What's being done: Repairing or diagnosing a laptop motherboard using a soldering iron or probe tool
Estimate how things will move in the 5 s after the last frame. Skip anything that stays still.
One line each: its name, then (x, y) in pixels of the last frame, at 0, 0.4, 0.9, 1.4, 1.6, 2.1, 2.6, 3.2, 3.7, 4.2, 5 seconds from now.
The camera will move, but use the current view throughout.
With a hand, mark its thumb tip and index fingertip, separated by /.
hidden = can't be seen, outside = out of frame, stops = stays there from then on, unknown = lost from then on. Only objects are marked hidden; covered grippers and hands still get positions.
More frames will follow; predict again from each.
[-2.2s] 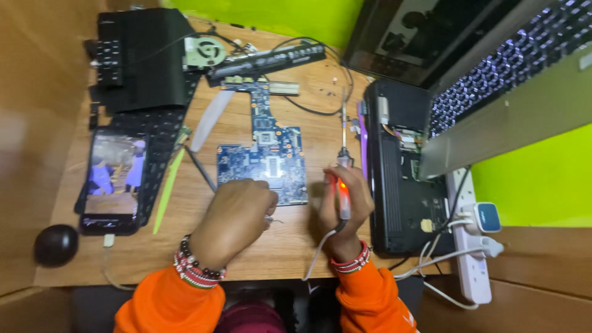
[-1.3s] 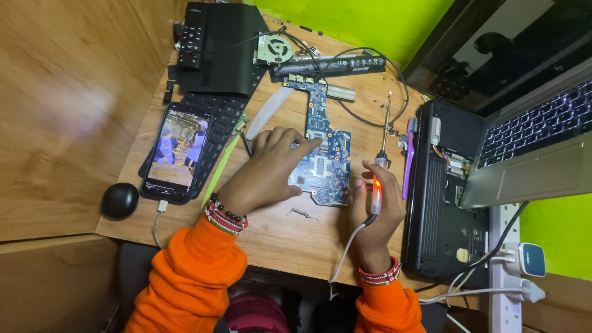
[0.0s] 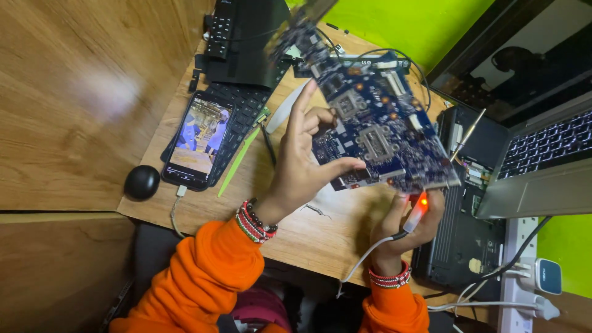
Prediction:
blue laptop motherboard: (372, 128) (347, 113) (329, 108) (338, 123) stops
soldering iron with red light: (433, 185) (429, 190) (422, 192) (407, 200) (402, 201) (396, 201) (395, 199) (393, 197) (387, 195) stops
left hand: (363, 164)/(308, 81) (357, 138)/(340, 115) (335, 138)/(323, 106) (340, 144)/(332, 114) (342, 145)/(334, 115) (343, 143)/(332, 115) stops
right hand: (408, 193)/(420, 186) (416, 193)/(430, 180) (414, 212)/(424, 194) (395, 204)/(412, 209) (392, 206)/(408, 209) (386, 211)/(398, 212) (385, 210)/(396, 206) (385, 215)/(392, 204) (377, 213)/(382, 201) (376, 210)/(376, 201) (380, 207)/(382, 200)

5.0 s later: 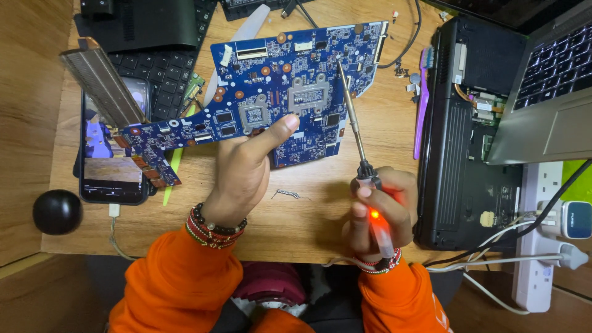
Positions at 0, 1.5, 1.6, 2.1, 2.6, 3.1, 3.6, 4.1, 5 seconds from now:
right hand: (359, 207)/(364, 190) (374, 210)/(382, 192) stops

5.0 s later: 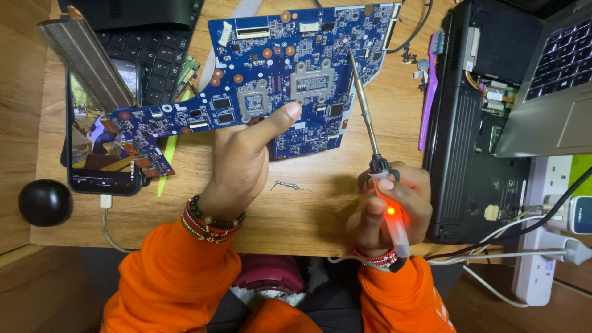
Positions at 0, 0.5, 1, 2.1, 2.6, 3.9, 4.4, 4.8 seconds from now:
soldering iron with red light: (380, 176) (381, 176) (377, 175) (394, 173) (379, 175) stops
right hand: (377, 204)/(383, 186) (378, 206)/(385, 185) (373, 207)/(381, 186) (398, 205)/(407, 187) (372, 198)/(400, 190) stops

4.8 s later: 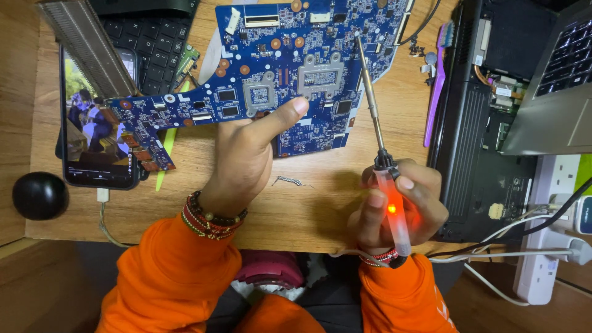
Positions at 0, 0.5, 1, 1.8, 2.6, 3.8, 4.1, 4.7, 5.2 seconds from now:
left hand: (303, 101)/(277, 55) (304, 101)/(277, 52) (304, 103)/(275, 51) (304, 103)/(276, 51) (304, 104)/(278, 53) (303, 107)/(287, 64) (302, 105)/(286, 62) (304, 107)/(276, 53) (304, 104)/(273, 50)

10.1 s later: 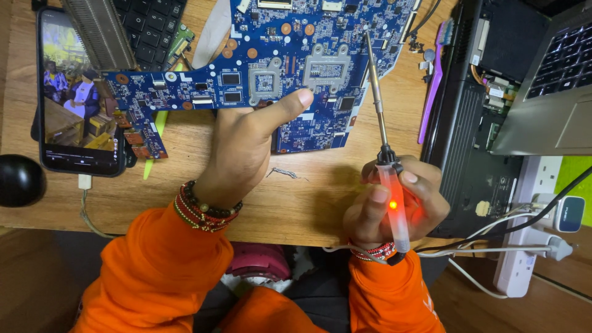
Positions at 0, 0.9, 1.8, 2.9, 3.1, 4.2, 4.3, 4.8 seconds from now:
left hand: (308, 93)/(288, 41) (308, 93)/(290, 41) (308, 93)/(287, 39) (309, 93)/(295, 47) (309, 94)/(293, 44) (308, 93)/(293, 45) (309, 93)/(294, 46) (308, 92)/(299, 50)

